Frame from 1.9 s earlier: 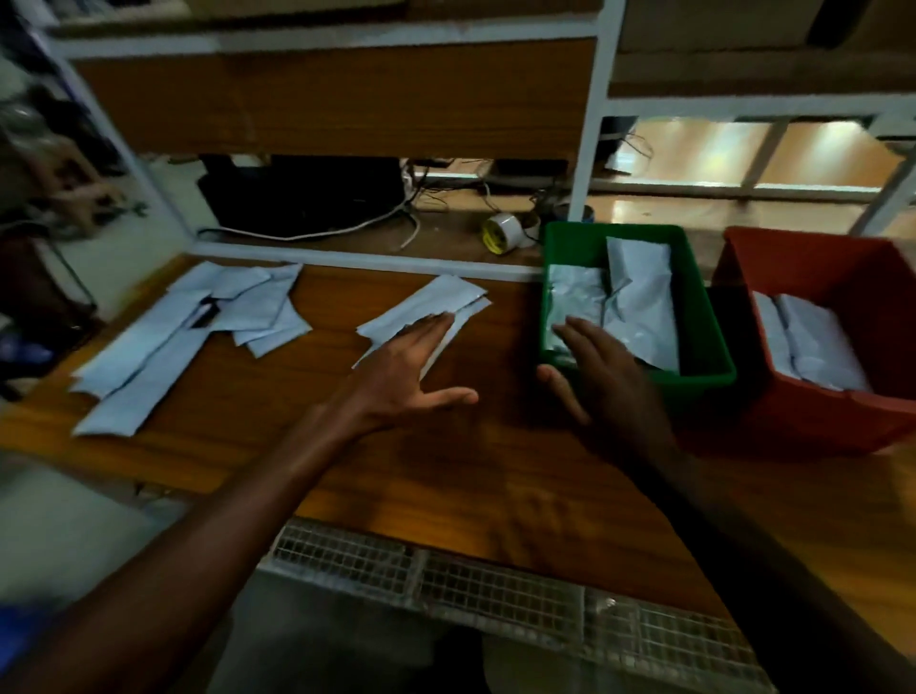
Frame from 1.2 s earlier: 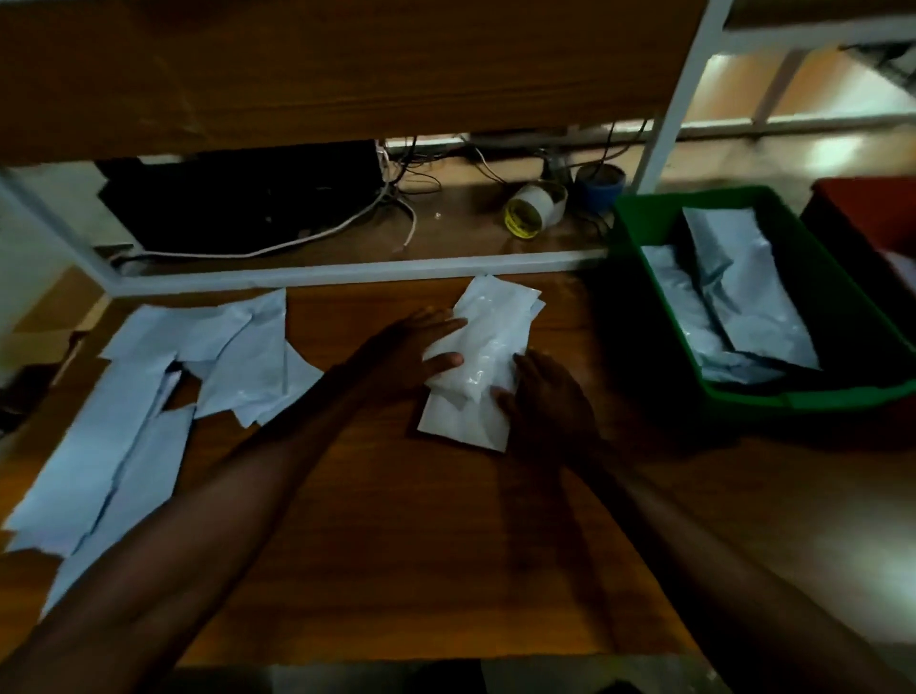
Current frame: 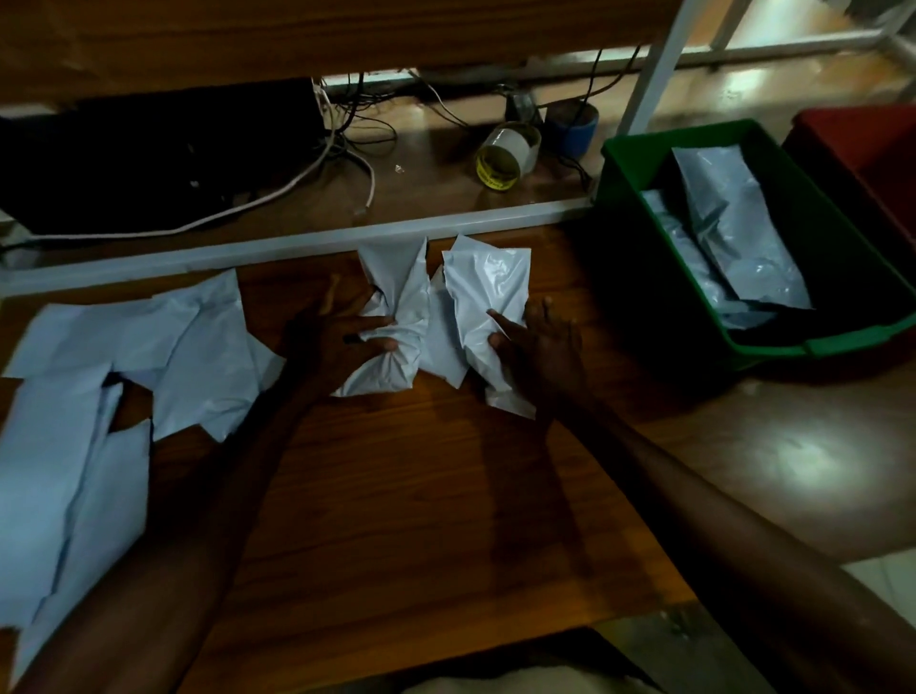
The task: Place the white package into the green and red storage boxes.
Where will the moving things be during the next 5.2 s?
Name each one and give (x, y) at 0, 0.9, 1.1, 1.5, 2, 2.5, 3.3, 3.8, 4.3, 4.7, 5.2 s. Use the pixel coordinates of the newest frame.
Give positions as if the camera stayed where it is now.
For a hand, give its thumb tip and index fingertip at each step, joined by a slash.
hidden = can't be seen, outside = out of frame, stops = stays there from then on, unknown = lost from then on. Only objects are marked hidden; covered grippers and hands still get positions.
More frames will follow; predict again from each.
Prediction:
white plastic package: (490, 318) outside outside outside (846, 239) (851, 243) (832, 207) (832, 207) (832, 207) (832, 207) hidden
white plastic package: (392, 318) (881, 238) outside outside (900, 121) outside (915, 218) (902, 236) (906, 227) stops
left hand: (393, 342)/(385, 318) (860, 291)/(835, 245) outside outside outside/(875, 135) outside outside/(893, 208) outside/(915, 183) outside outside outside/(497, 622)
right hand: (494, 337)/(492, 311) outside outside outside (864, 235)/(850, 177) (896, 230)/(864, 179) outside outside outside outside (605, 504)/(583, 451)

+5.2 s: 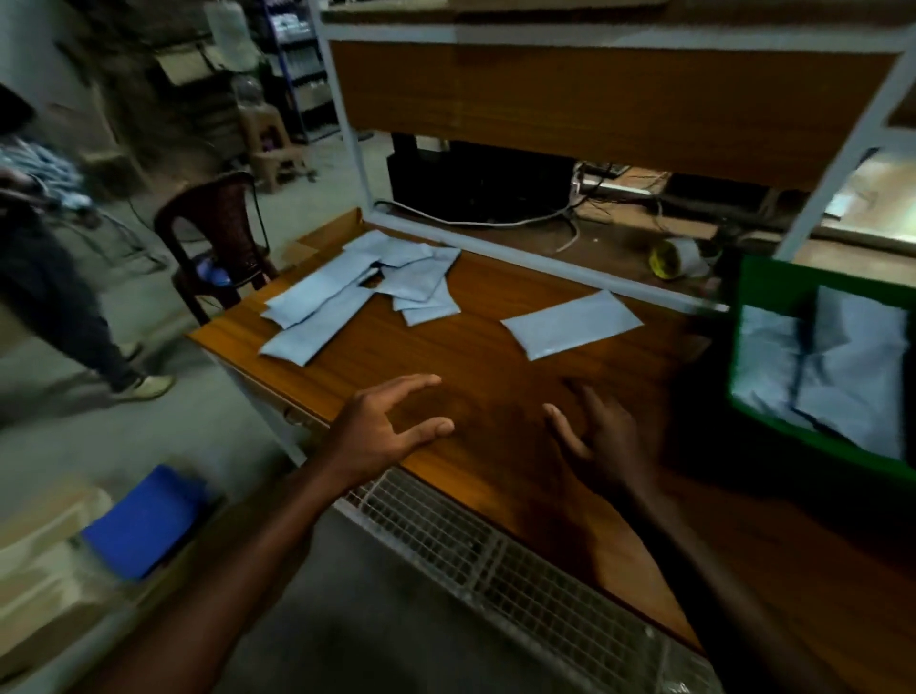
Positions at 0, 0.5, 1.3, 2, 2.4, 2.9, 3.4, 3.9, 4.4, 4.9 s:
white plastic package: (572, 323) (572, 323) (546, 346) (559, 346) (643, 322) (827, 322) (769, 343) (763, 366) (775, 332) (775, 332)
white plastic package: (419, 275) (413, 278) (451, 306) (484, 287) (569, 287) (675, 279) (666, 266) (685, 271) (788, 301) (864, 374)
left hand: (447, 425)/(441, 378) (412, 300)/(412, 284) (423, 296)/(445, 276) (458, 278)/(471, 265) (542, 285)/(555, 272) (676, 282)/(683, 263) (677, 261)/(672, 250) (702, 266)/(691, 254) (811, 304)/(790, 283) outside/(882, 380)
right hand: (544, 408)/(557, 386) (518, 326)/(544, 317) (513, 330)/(541, 319) (531, 340)/(546, 342) (613, 326)/(628, 320) (821, 339)/(824, 342) (771, 329)/(795, 326) (738, 349)/(760, 323) (862, 385)/(881, 387) outside

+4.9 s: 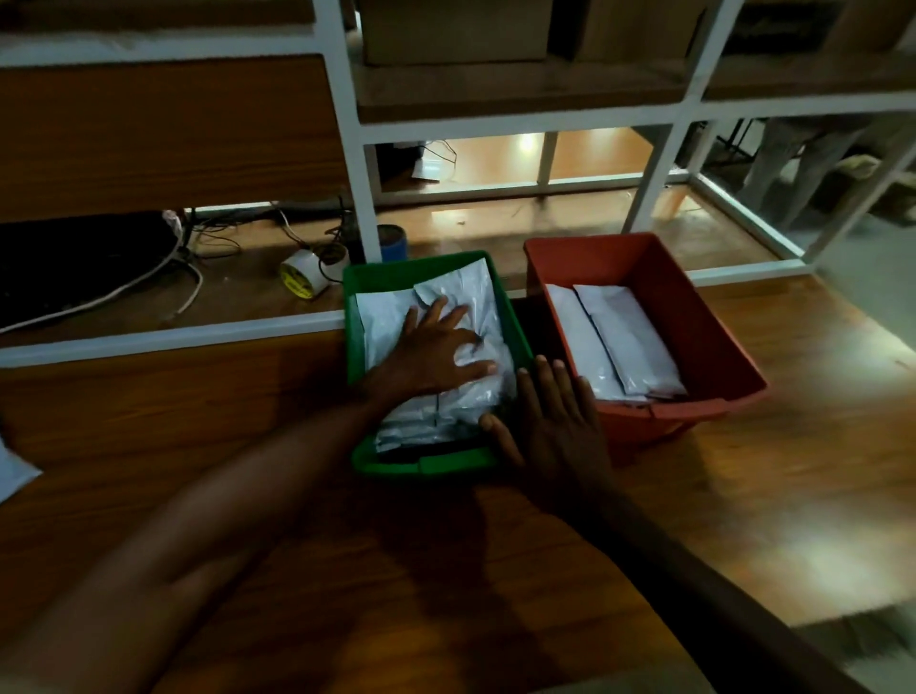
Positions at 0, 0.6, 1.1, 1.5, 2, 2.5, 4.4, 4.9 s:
white plastic package: outside outside outside outside outside outside (320, 500) (495, 389)
white plastic package: outside outside outside outside outside outside (216, 452) (441, 373)
left hand: (497, 366)/(479, 338) (502, 382)/(483, 297) (459, 363)/(454, 294) (208, 557)/(213, 486) outside outside (74, 555)/(103, 490) (388, 428)/(401, 380)
right hand: (489, 415)/(523, 376) (489, 415)/(519, 382) (476, 406)/(512, 370) (288, 513)/(325, 454) outside outside (283, 571)/(317, 521) unknown

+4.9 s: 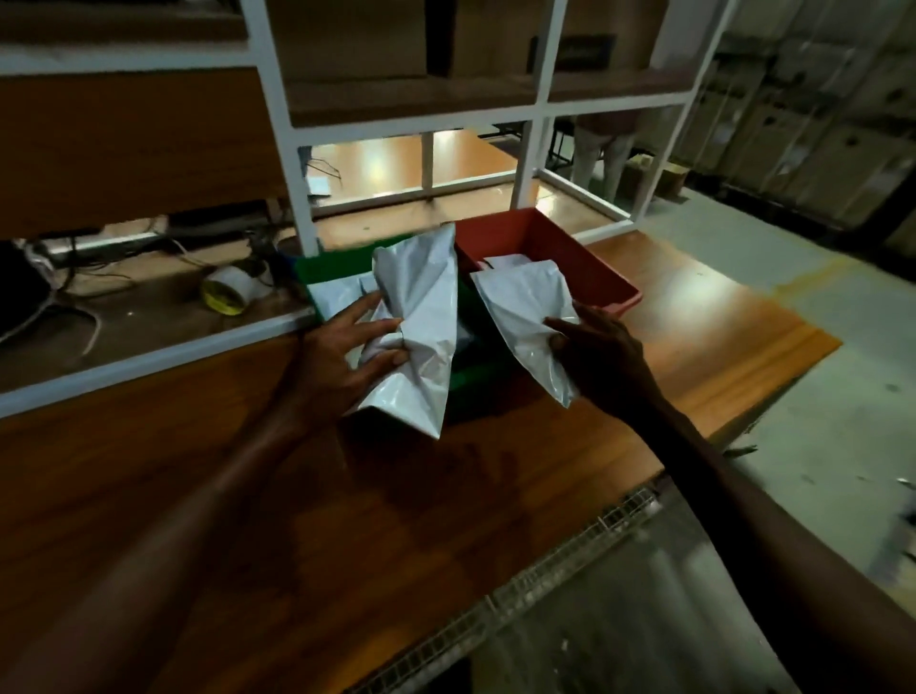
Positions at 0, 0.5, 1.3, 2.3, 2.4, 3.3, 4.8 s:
white plastic package: (464, 327) (529, 262) (511, 296) (534, 314) stops
white plastic package: (415, 326) (457, 279) (472, 271) (548, 249) (550, 253) (543, 281) hidden
left hand: (401, 358)/(398, 323) (456, 299)/(442, 272) (483, 281)/(459, 260) (553, 258)/(532, 250) (554, 263)/(539, 257) (577, 310)/(536, 260) outside

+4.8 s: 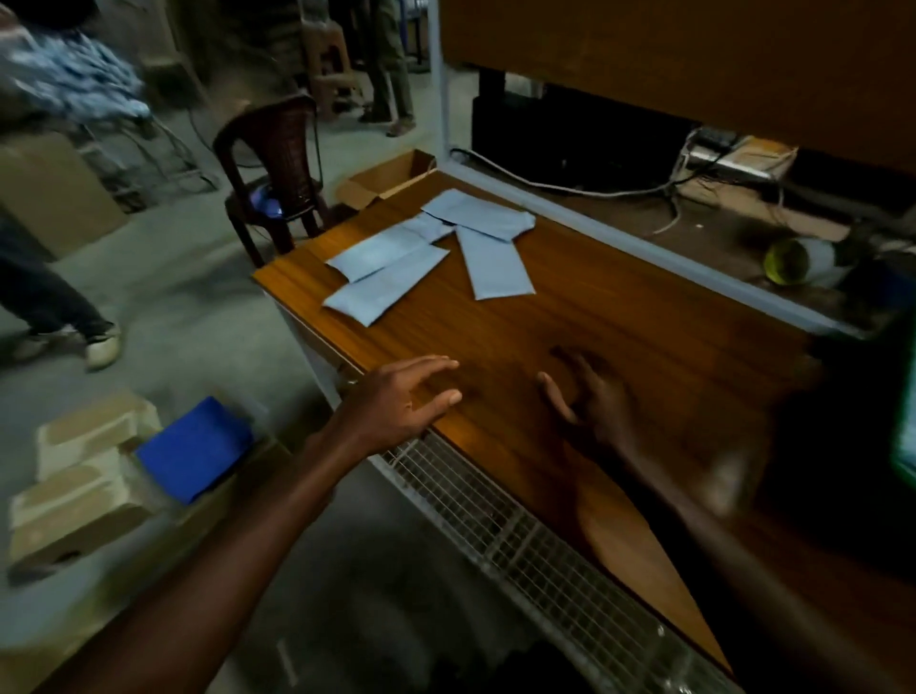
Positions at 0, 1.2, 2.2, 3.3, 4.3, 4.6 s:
white plastic package: (495, 263) (457, 265) (483, 262) outside outside outside
white plastic package: (386, 285) (403, 271) (446, 260) (861, 336) outside outside
left hand: (455, 393)/(455, 360) (407, 284)/(418, 257) (438, 277)/(448, 269) (845, 360)/(849, 336) outside outside
right hand: (544, 377)/(553, 354) (458, 291)/(502, 275) (464, 303)/(534, 285) outside outside outside

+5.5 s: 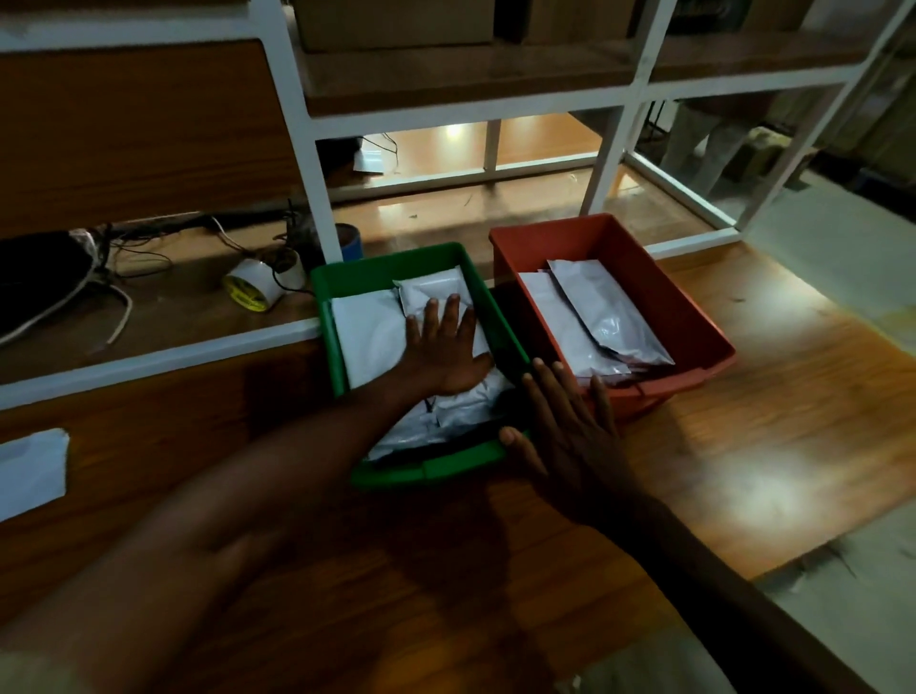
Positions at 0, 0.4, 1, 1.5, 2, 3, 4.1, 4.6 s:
white plastic package: (447, 336) (421, 340) (421, 340) (421, 340) (421, 340) (421, 340) (421, 340) hidden
white plastic package: (32, 472) (32, 472) (32, 472) outside (38, 465) (50, 495) (635, 371) (574, 273)
white plastic package: outside outside outside outside outside outside (458, 446) (516, 298)
left hand: (492, 351)/(468, 305) (413, 405)/(404, 358) outside outside outside outside (472, 479)/(472, 427) (555, 297)/(540, 263)
right hand: (506, 425)/(525, 380) (463, 454)/(477, 398) outside outside outside outside (640, 467)/(648, 412) (607, 291)/(602, 270)

